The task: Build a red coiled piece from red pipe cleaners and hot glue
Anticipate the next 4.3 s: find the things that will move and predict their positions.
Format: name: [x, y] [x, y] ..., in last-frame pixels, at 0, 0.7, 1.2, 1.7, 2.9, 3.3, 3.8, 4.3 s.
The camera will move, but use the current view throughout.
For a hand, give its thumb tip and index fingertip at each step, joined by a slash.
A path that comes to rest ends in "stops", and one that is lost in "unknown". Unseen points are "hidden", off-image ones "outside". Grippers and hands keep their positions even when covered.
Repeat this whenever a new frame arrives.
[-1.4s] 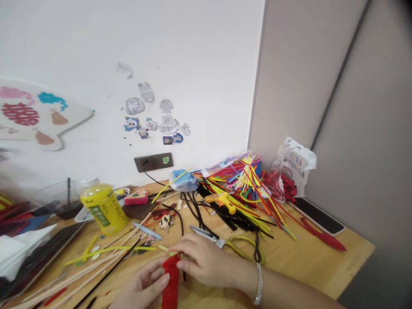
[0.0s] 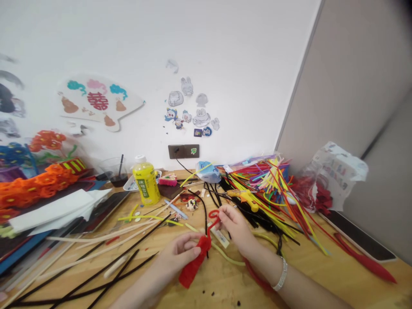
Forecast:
red coiled pipe cleaner piece: [195, 261] [194, 262] [193, 258] [190, 251] [195, 249] stops
left hand: [205, 248]/[207, 240] [204, 249]/[207, 245] [201, 244]/[205, 242] [199, 237]/[201, 237] [203, 248]/[209, 245] [201, 245]/[208, 244] [202, 251]/[211, 251] [202, 251]/[210, 253]
right hand: [218, 211]/[218, 218] [234, 198]/[233, 201] [239, 194]/[241, 202] [222, 223]/[217, 242] [204, 242]/[204, 248] [205, 242]/[206, 245] [204, 249]/[205, 251] [205, 249]/[205, 251]

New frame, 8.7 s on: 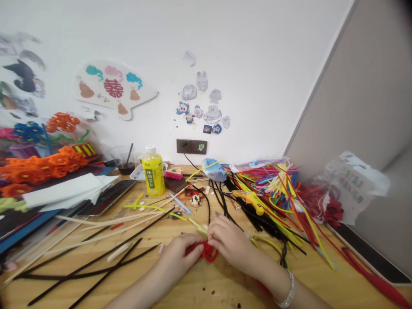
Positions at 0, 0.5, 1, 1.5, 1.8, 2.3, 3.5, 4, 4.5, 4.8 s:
red coiled pipe cleaner piece: [198, 248] [200, 250] [201, 249] [199, 244] [195, 239] [197, 242] [202, 239] [228, 224] [247, 212] [256, 207]
yellow hot glue gun: [252, 199] [252, 199] [252, 199] [252, 199] [252, 199] [252, 199] [255, 193] [254, 184] [262, 181] [270, 181]
left hand: [205, 247]/[212, 252] [205, 242]/[211, 249] [205, 239]/[209, 249] [206, 231]/[207, 245] [203, 229]/[205, 231] [206, 232]/[204, 241] [207, 233]/[204, 233] unknown
right hand: [208, 242]/[209, 245] [206, 245]/[208, 244] [211, 232]/[211, 238] [208, 252]/[201, 237] [210, 251]/[201, 239] [217, 228]/[214, 227] [251, 193]/[250, 187] [250, 190]/[252, 180] [260, 184]/[260, 180] [268, 180]/[263, 178]

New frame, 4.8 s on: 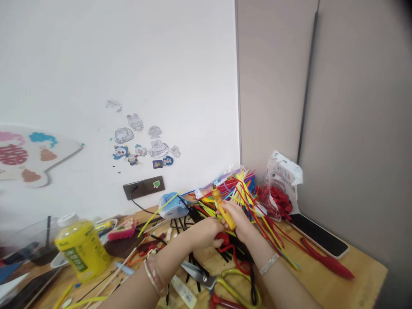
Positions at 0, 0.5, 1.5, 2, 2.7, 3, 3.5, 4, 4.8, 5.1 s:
red coiled pipe cleaner piece: [220, 237] [169, 264] outside outside outside stops
yellow hot glue gun: [221, 206] [201, 221] [160, 269] [156, 273] [156, 273] [155, 273] [155, 274] [154, 274] [159, 274] [178, 247]
left hand: [226, 238]/[229, 233] [174, 249]/[179, 254] [119, 307]/[134, 308] outside [126, 304]/outside [128, 306]/outside [127, 306]/outside [127, 303]/outside [130, 304]/outside [126, 305]/outside
right hand: [221, 204]/[219, 201] [198, 233]/[204, 206] [177, 280]/[178, 245] [177, 284]/[176, 249] [181, 280]/[174, 251] [182, 277]/[170, 252] [185, 274]/[167, 257] [182, 275]/[169, 253] [190, 275]/[168, 268] [193, 252]/[187, 234]

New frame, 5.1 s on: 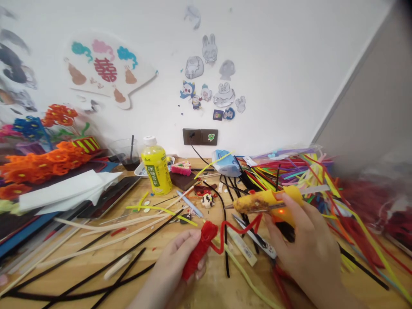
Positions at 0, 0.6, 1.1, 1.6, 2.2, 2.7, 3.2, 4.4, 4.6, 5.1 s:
red coiled pipe cleaner piece: [200, 249] [205, 255] [217, 266] [212, 257] [216, 265] [218, 276] [219, 277] [222, 277] [222, 276] [222, 272]
yellow hot glue gun: [268, 203] [276, 191] [282, 202] stops
left hand: [205, 230]/[205, 244] [211, 241]/[211, 252] [224, 258]/[223, 260] [220, 255]/[218, 254] [227, 261]/[220, 267] [230, 259]/[228, 277] [232, 263]/[229, 275] [235, 269]/[226, 283] [236, 270]/[225, 284] [235, 273]/[228, 280]
right hand: [271, 214]/[284, 194] [280, 200]/[284, 181] [255, 262]/[232, 241] [239, 282]/[220, 245] [230, 277]/[219, 248] [226, 280]/[231, 267] [226, 278]/[230, 269] [230, 280]/[230, 268] [227, 281]/[229, 272] [229, 277]/[229, 263]

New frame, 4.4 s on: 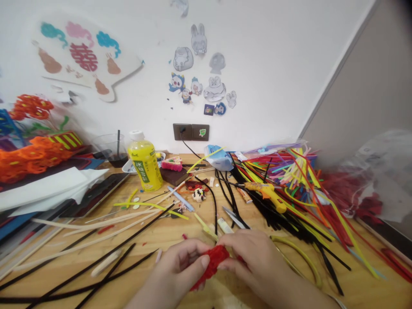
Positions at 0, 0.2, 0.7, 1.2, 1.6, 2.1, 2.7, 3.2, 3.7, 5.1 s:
red coiled pipe cleaner piece: [210, 264] [210, 264] [210, 260] [206, 260] [196, 239] [193, 238] [208, 270] [207, 266] [194, 239] [199, 247]
left hand: [221, 256]/[214, 270] [222, 256]/[213, 271] [222, 259]/[216, 267] [220, 261]/[211, 265] [206, 239]/[203, 241] [199, 239]/[203, 236] [206, 277]/[216, 273] [205, 270]/[212, 258] [194, 242]/[203, 233] [199, 249]/[212, 234]
right hand: [217, 267]/[218, 257] [215, 268]/[218, 260] [216, 264]/[217, 252] [214, 268]/[214, 253] [220, 264]/[220, 263] [214, 270]/[219, 276] [219, 249]/[219, 259] [209, 251]/[218, 257] [209, 269]/[205, 280] [214, 253]/[213, 268]

